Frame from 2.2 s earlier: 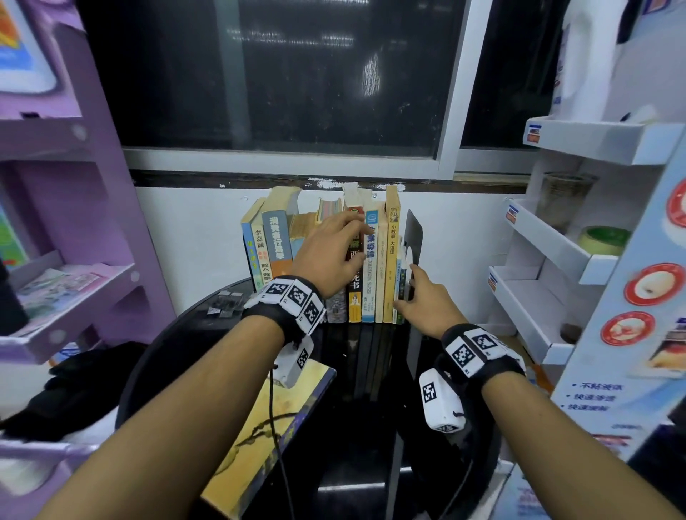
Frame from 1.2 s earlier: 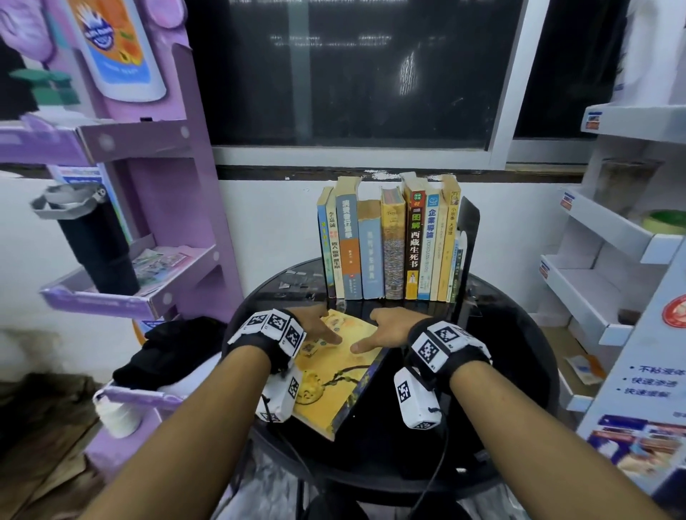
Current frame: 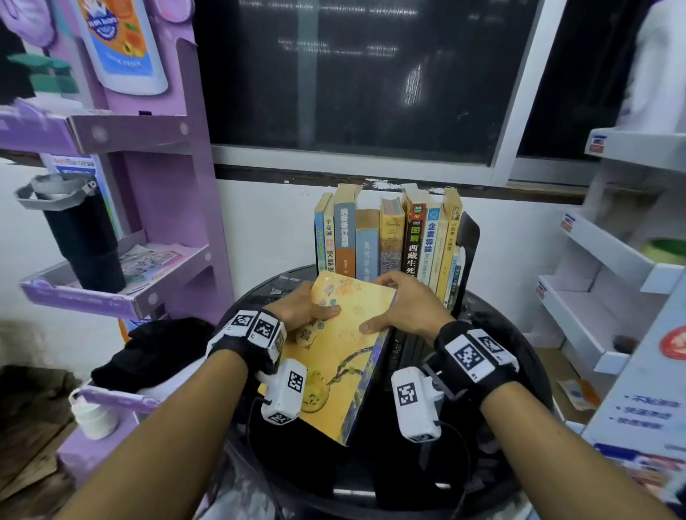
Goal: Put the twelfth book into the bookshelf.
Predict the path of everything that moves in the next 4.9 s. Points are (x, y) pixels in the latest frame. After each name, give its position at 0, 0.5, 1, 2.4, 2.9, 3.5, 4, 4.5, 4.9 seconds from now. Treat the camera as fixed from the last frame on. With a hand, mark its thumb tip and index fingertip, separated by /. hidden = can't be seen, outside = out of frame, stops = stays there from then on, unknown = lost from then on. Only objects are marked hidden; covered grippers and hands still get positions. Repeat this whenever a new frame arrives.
yellow book with dark blue spine: (338, 354) (391, 324) (460, 316) (509, 270) (501, 229) (482, 223) (474, 237) (470, 245) (470, 249)
left hand: (338, 312)/(333, 301) (385, 289)/(370, 262) (441, 265)/(427, 242) (464, 260)/(454, 207) (460, 256)/(448, 206) (458, 262)/(451, 205) (458, 262)/(452, 205) (460, 262)/(456, 206) (460, 258)/(458, 196)
right hand: (359, 330)/(373, 289) (414, 294)/(411, 264) (477, 270)/(473, 246) (515, 239)/(512, 217) (512, 199)/(509, 177) (485, 204)/(491, 181) (475, 219)/(479, 200) (471, 230)/(472, 206) (471, 236)/(473, 212)

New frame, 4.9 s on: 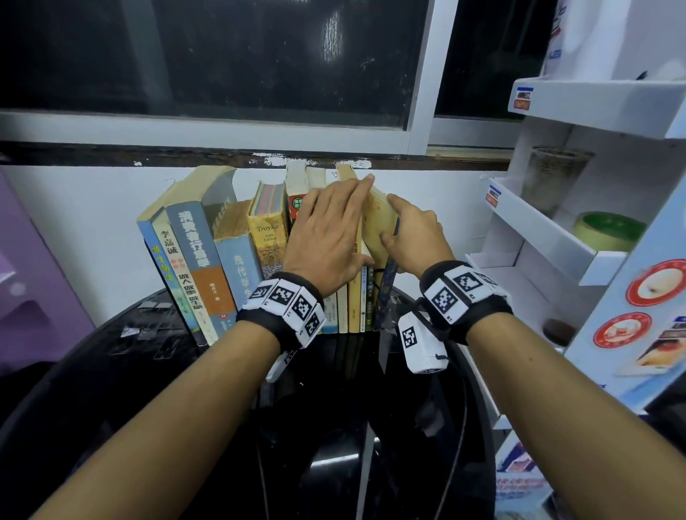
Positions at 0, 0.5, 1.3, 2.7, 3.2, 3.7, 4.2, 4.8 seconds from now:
left hand: (373, 262)/(361, 179) (372, 260)/(354, 184) (326, 231)/(309, 170) (222, 266)/(190, 232) (216, 268)/(192, 228) (211, 268)/(184, 230) (212, 268)/(183, 231) (172, 235)/(152, 190)
right hand: (386, 230)/(386, 196) (375, 230)/(374, 196) (368, 239)/(383, 204) (368, 273)/(382, 248) (362, 276)/(374, 250) (362, 276)/(371, 248) (366, 277)/(372, 246) (350, 247)/(370, 195)

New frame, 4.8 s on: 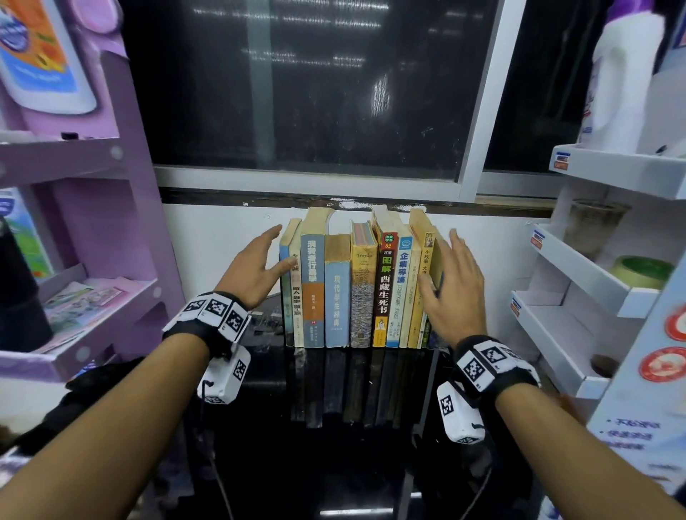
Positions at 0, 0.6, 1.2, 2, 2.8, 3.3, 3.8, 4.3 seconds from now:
left hand: (294, 256)/(280, 224) (288, 232)/(293, 214) (302, 244)/(307, 217) (307, 248)/(310, 220) (354, 257)/(359, 237) (351, 253)/(357, 236) (355, 247)/(361, 233) (409, 249)/(411, 223)
right hand: (420, 271)/(436, 234) (301, 329)/(285, 294) (299, 323)/(278, 293) (300, 324)/(277, 293) (336, 329)/(316, 297) (339, 332)/(315, 296) (348, 333)/(325, 299) (385, 331)/(363, 297)

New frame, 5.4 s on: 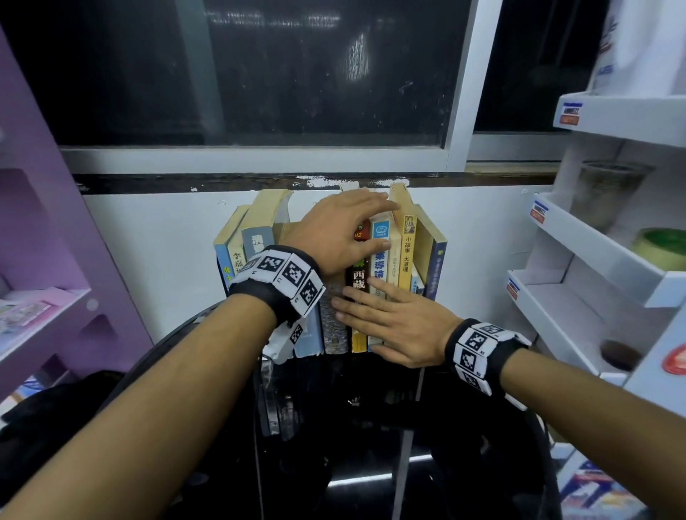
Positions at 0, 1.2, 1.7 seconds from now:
left hand: (389, 239)/(395, 201) (420, 241)/(432, 197) (418, 239)/(426, 202)
right hand: (369, 343)/(341, 306) (385, 340)/(355, 303) (382, 341)/(356, 305)

